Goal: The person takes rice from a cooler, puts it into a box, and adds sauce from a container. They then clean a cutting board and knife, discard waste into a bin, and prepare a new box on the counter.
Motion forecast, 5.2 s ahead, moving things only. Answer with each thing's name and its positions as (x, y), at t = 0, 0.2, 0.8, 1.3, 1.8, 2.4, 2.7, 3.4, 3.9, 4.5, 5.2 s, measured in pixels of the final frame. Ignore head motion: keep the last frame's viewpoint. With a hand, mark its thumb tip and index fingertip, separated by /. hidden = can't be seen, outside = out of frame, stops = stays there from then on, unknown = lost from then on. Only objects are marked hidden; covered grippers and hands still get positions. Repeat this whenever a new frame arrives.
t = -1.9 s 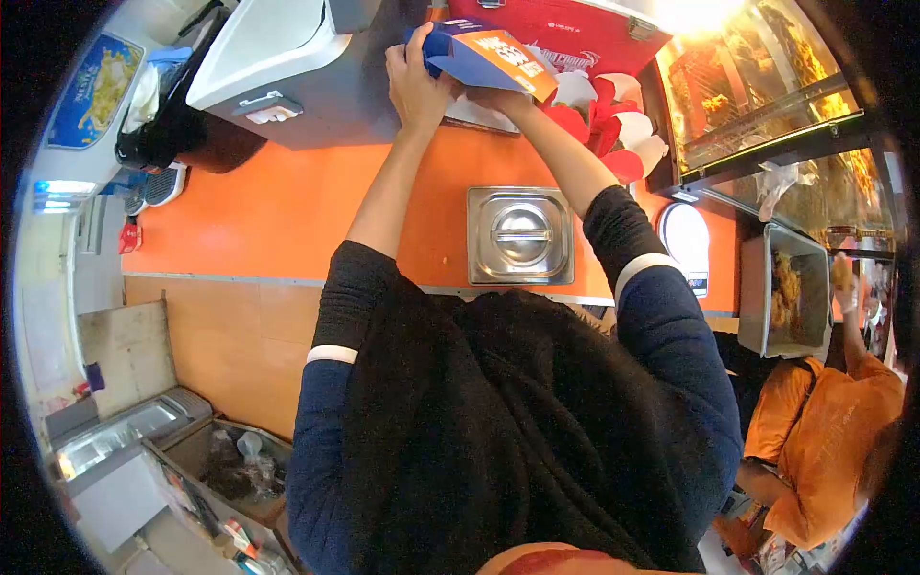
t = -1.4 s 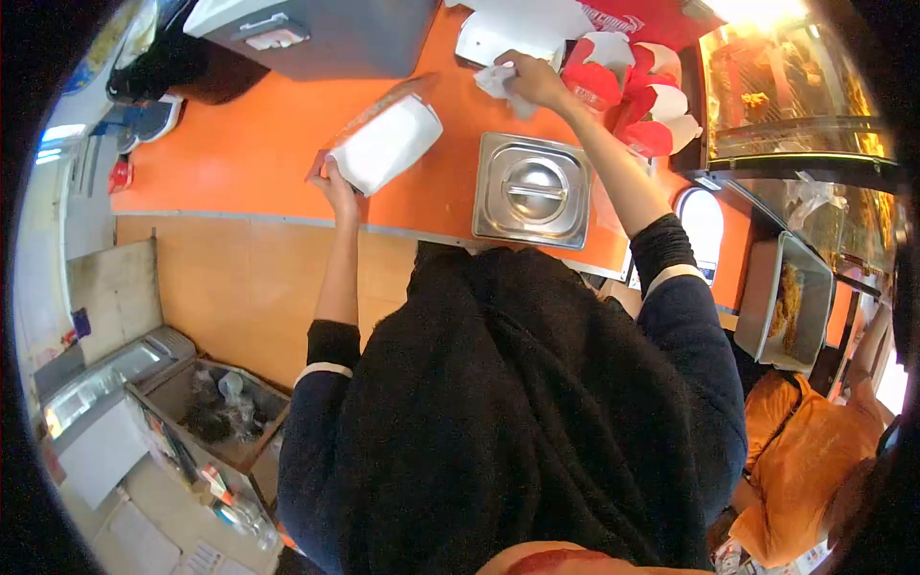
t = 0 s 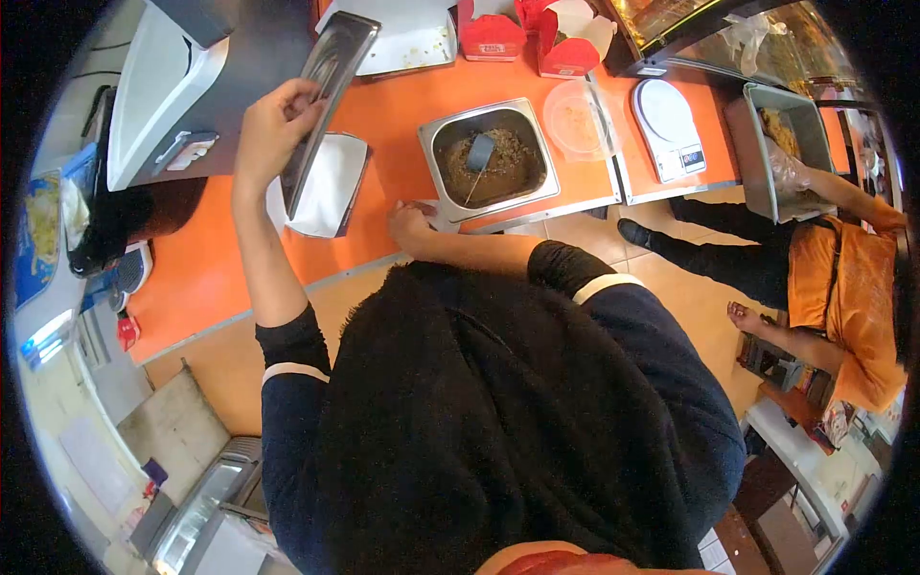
blue and orange paper food box: (407, 40) (407, 40) (407, 40) (407, 40) (389, 29) (305, 34) (267, 56) (759, 477) (788, 463) (843, 385) (874, 308)
crumpled white tissue: (438, 217) (437, 216) (386, 210) (380, 249) (392, 160) (343, 97) (377, 47) (707, 291) (782, 340) (808, 361) (846, 290)
stainless steel pan lid: (325, 108) (319, 114) (433, 113) (489, 157) (485, 156) (485, 156) (485, 156) (485, 156) (485, 156) hidden hidden
left hand: (321, 106)/(318, 95) (318, 109)/(312, 101) (421, 115)/(412, 99) (481, 157)/(479, 145) (364, 65)/(345, 65) (322, 83)/(322, 77) (314, 91)/(307, 83) (666, 308)/(664, 258) (767, 404)/(776, 383) (817, 356)/(818, 341) (850, 279)/(844, 269)
right hand: (409, 230)/(402, 211) (402, 225)/(399, 209) (392, 215)/(394, 211) (361, 247)/(361, 239) (389, 170)/(396, 164) (354, 82)/(346, 83) (375, 53)/(377, 50) (713, 298)/(718, 283) (766, 425)/(772, 418) (805, 367)/(807, 363) (846, 292)/(846, 287)

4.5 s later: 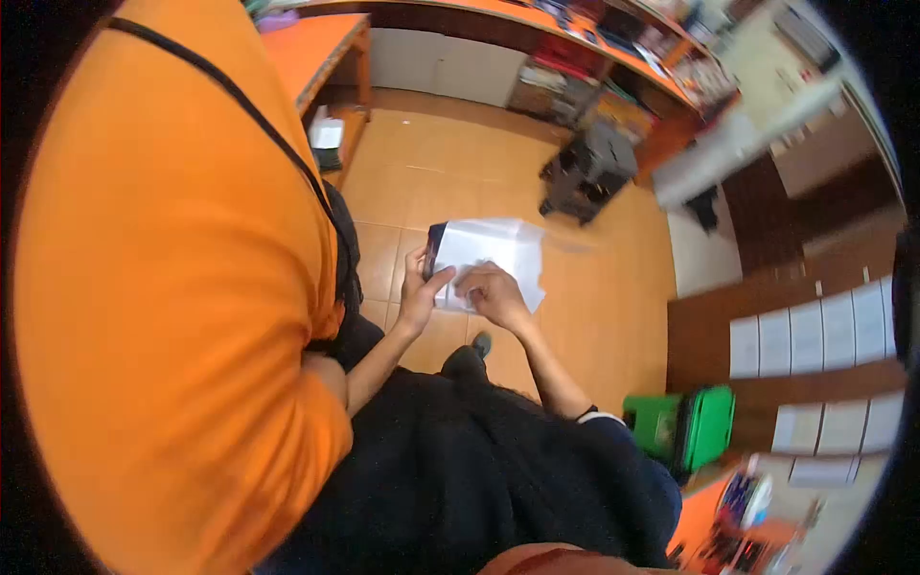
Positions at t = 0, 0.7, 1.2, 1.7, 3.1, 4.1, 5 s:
blue and orange paper food box: (483, 262) (450, 45) outside outside outside outside outside
crumpled white tissue: (467, 287) (446, 78) outside outside outside outside outside
left hand: (451, 269)/(433, 248) (421, 72)/(410, 81) (418, 6)/(416, 13) outside outside outside outside
right hand: (479, 294)/(467, 294) (448, 78)/(441, 78) outside outside outside outside outside

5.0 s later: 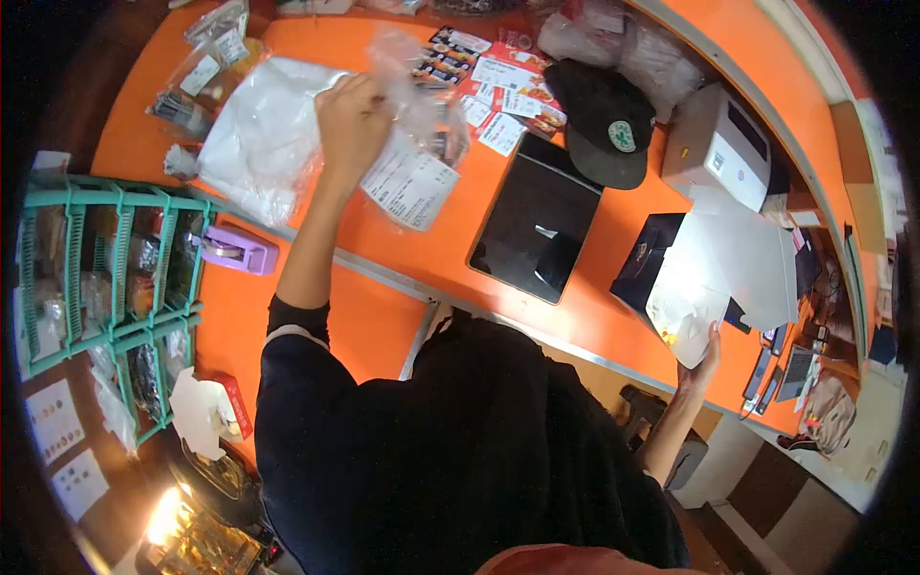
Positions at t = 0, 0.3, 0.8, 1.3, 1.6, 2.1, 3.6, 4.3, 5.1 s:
blue and orange paper food box: (690, 280) (704, 294) (721, 324) (715, 356) (714, 350) (721, 336) (715, 329) (624, 328) outside
crumpled white tissue: (681, 309) (696, 326) (702, 333) (701, 359) (701, 352) (708, 337) (700, 332) (621, 338) outside
clear plastic takeaway bag with receipt: (414, 151) (347, 131) hidden outside outside outside hidden hidden hidden
left hand: (391, 100)/(387, 97) (287, 49)/(289, 33) unknown
right hand: (716, 323)/(704, 311) (728, 339)/(716, 323) (738, 369)/(730, 349) (721, 404)/(718, 386) (723, 397)/(720, 381) (736, 381)/(731, 364) (728, 377)/(721, 360) (677, 384)/(703, 358) outside

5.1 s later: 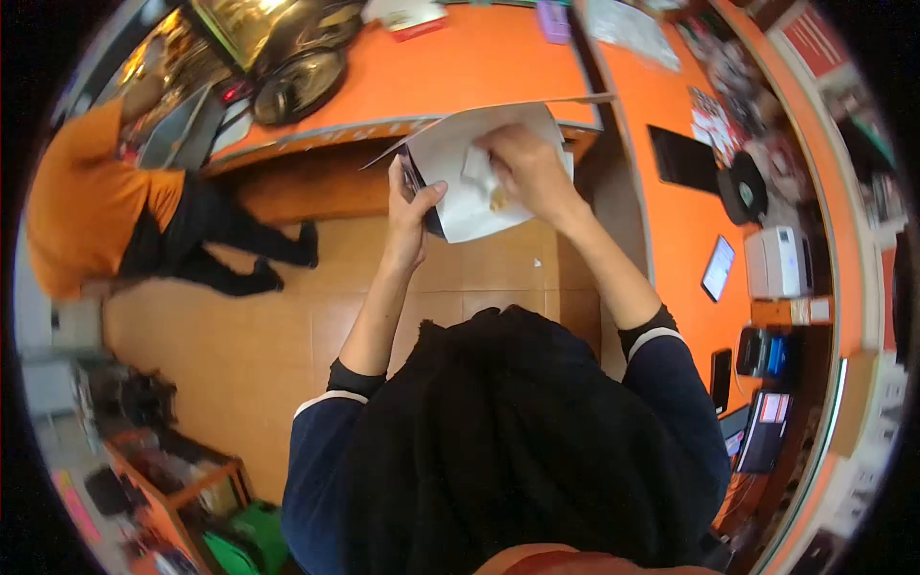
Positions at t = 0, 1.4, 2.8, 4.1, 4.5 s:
blue and orange paper food box: (482, 172) (156, 466) outside (226, 561) (219, 561)
crumpled white tissue: (482, 167) (163, 448) (161, 532) (214, 554) (224, 546)
left hand: (441, 186)/(420, 147) (161, 480)/(164, 488) outside (228, 563)/(239, 568) (218, 558)/(231, 571)
right hand: (502, 158)/(485, 141) (159, 442)/(163, 449) (154, 529)/(158, 534) (211, 553)/(216, 556) (224, 550)/(227, 551)

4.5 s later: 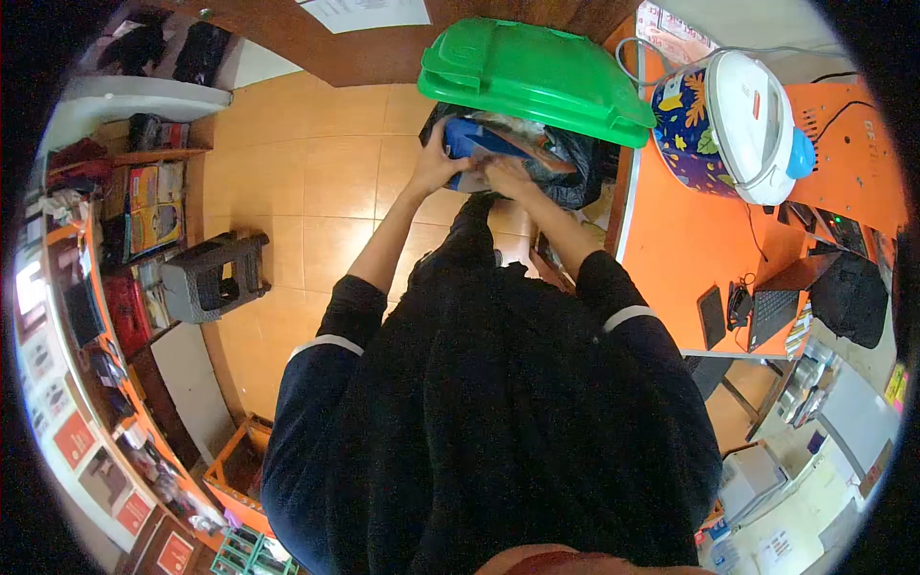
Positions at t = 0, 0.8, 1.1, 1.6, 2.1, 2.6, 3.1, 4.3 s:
blue and orange paper food box: (482, 147) (494, 141) (498, 142) (492, 145) (481, 144) (469, 151) (435, 153) (355, 232)
crumpled white tissue: (477, 175) (513, 149) (507, 151) (497, 153) (520, 151) (508, 148) (516, 183) (424, 262)
left hand: (475, 160)/(451, 117) (492, 141)/(467, 100) (496, 145)/(470, 98) (488, 139)/(457, 100) (474, 145)/(447, 109) (450, 151)/(435, 131) (417, 161)/(398, 149) (291, 282)/(302, 245)
right hand: (483, 165)/(482, 157) (515, 148)/(516, 141) (514, 157)/(515, 152) (501, 151)/(505, 144) (527, 159)/(523, 151) (513, 150)/(509, 145) (522, 178)/(522, 179) (464, 272)/(428, 253)

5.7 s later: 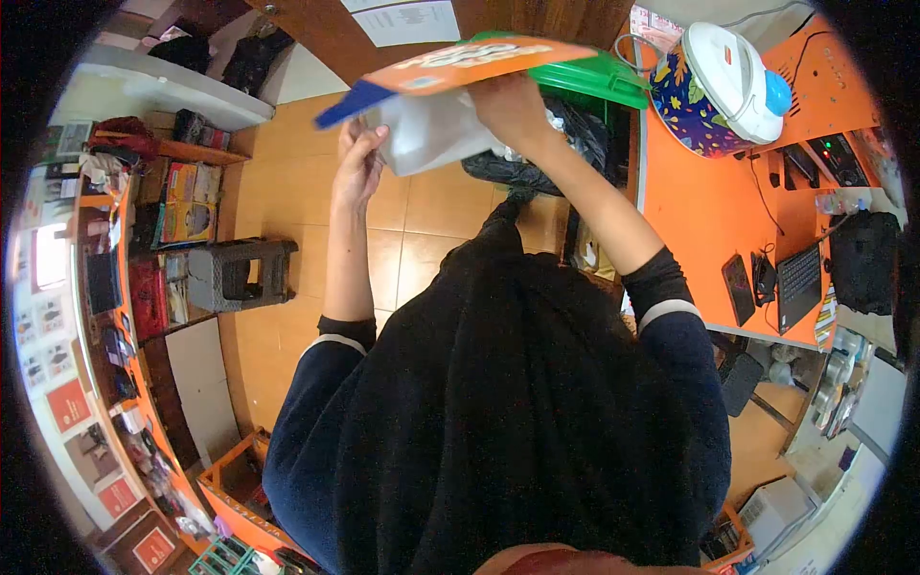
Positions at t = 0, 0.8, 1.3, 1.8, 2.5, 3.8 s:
blue and orange paper food box: (431, 115) (445, 17) (423, 39) (579, 233) (599, 486) outside
crumpled white tissue: hidden (566, 142) (530, 133) hidden hidden hidden
left hand: (385, 128)/(373, 89) (384, 27)/(375, 6) (335, 66)/(356, 49) (537, 170)/(546, 176) (623, 472)/(616, 466) outside
right hand: (480, 89)/(479, 87) (570, 119)/(571, 121) (568, 150)/(575, 155) (668, 327)/(657, 291) (545, 538)/(541, 538) outside

